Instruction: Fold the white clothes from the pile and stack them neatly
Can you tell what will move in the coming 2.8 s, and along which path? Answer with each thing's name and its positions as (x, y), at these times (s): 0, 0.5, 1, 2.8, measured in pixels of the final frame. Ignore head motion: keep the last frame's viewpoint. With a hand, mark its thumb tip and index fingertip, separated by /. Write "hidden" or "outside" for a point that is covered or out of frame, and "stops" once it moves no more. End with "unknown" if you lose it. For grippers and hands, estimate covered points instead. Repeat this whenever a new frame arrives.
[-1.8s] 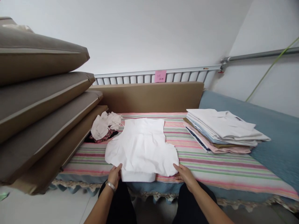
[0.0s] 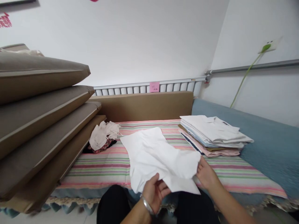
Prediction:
white short-sleeved shirt: (156, 159) (163, 162) (170, 164) (143, 157)

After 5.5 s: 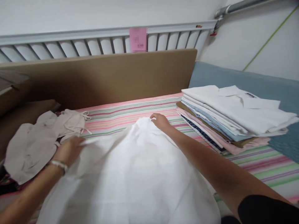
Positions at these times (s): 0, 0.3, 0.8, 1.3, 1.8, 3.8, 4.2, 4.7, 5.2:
white short-sleeved shirt: (133, 174) (134, 172) (134, 178) (129, 185) (121, 189) (129, 197) (135, 204) (129, 220) (132, 180)
right hand: (153, 121)/(150, 119) (149, 133)/(143, 131) (155, 135)/(153, 127) (203, 192)/(192, 178) (213, 202)/(214, 210) outside outside outside (183, 192)/(177, 178)

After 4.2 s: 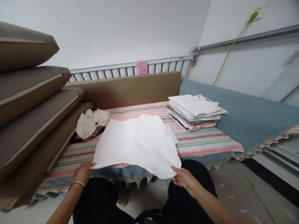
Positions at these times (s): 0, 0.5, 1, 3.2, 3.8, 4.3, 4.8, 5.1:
white short-sleeved shirt: (138, 142) (136, 141) (137, 136) (141, 136) (147, 133) (146, 138) (143, 141) (143, 142)
left hand: (88, 169)/(95, 163) (94, 159)/(96, 159) unknown
right hand: (171, 166)/(171, 169) (168, 145)/(170, 148) (159, 137)/(157, 135) (148, 130)/(146, 129) (153, 128)/(151, 127) (155, 131)/(156, 130) (154, 129)/(156, 131) (155, 132)/(156, 134)

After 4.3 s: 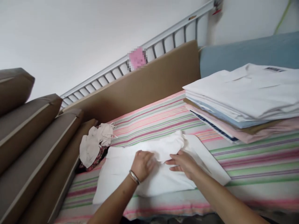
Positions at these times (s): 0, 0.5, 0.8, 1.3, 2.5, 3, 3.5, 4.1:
white short-sleeved shirt: (156, 168) (155, 168) (155, 168) (156, 169) (158, 170) (152, 170) (150, 170) (152, 168)
left hand: (151, 160)/(153, 153) (109, 152)/(110, 148) (110, 148)/(109, 150) (109, 152)/(106, 151) (112, 150)/(114, 150) (145, 157)/(144, 147) (129, 154)/(128, 147) (108, 159)/(103, 162)
right hand: (169, 154)/(170, 153) (167, 151)/(170, 154) (170, 154)/(173, 159) (173, 156)/(180, 164) (168, 147)/(168, 138) (165, 145)/(165, 136) (153, 171)/(148, 160) (153, 171)/(148, 160)

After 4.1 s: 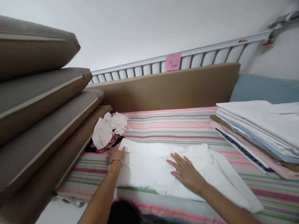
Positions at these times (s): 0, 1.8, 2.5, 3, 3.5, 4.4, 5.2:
white short-sleeved shirt: (171, 169) (200, 172) (209, 171) (205, 172) (207, 174) (198, 172) (193, 130)
left hand: (123, 146)/(116, 148) (204, 171)/(198, 160) (229, 200)/(240, 188) (239, 201)/(245, 188) (260, 221)/(243, 189) (170, 149)/(163, 146) unknown
right hand: (173, 173)/(167, 160) (214, 154)/(210, 151) (225, 150)/(218, 144) (225, 154)/(218, 150) (245, 152)/(238, 144) unknown

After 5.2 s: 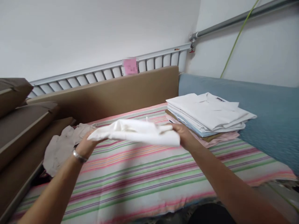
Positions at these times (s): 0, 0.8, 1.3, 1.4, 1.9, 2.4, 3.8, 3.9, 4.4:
white short-sleeved shirt: (135, 133) (135, 175) (134, 174) (136, 173) (134, 177) (135, 174) (136, 174) (137, 173) (133, 175)
right hand: (163, 134)/(159, 131) (159, 157)/(155, 153) (159, 146)/(155, 146) (159, 145)/(156, 145) (140, 184)/(136, 170) (150, 193)/(143, 179) (157, 196)/(158, 201) (159, 198)/(160, 202) (147, 180)/(146, 176)

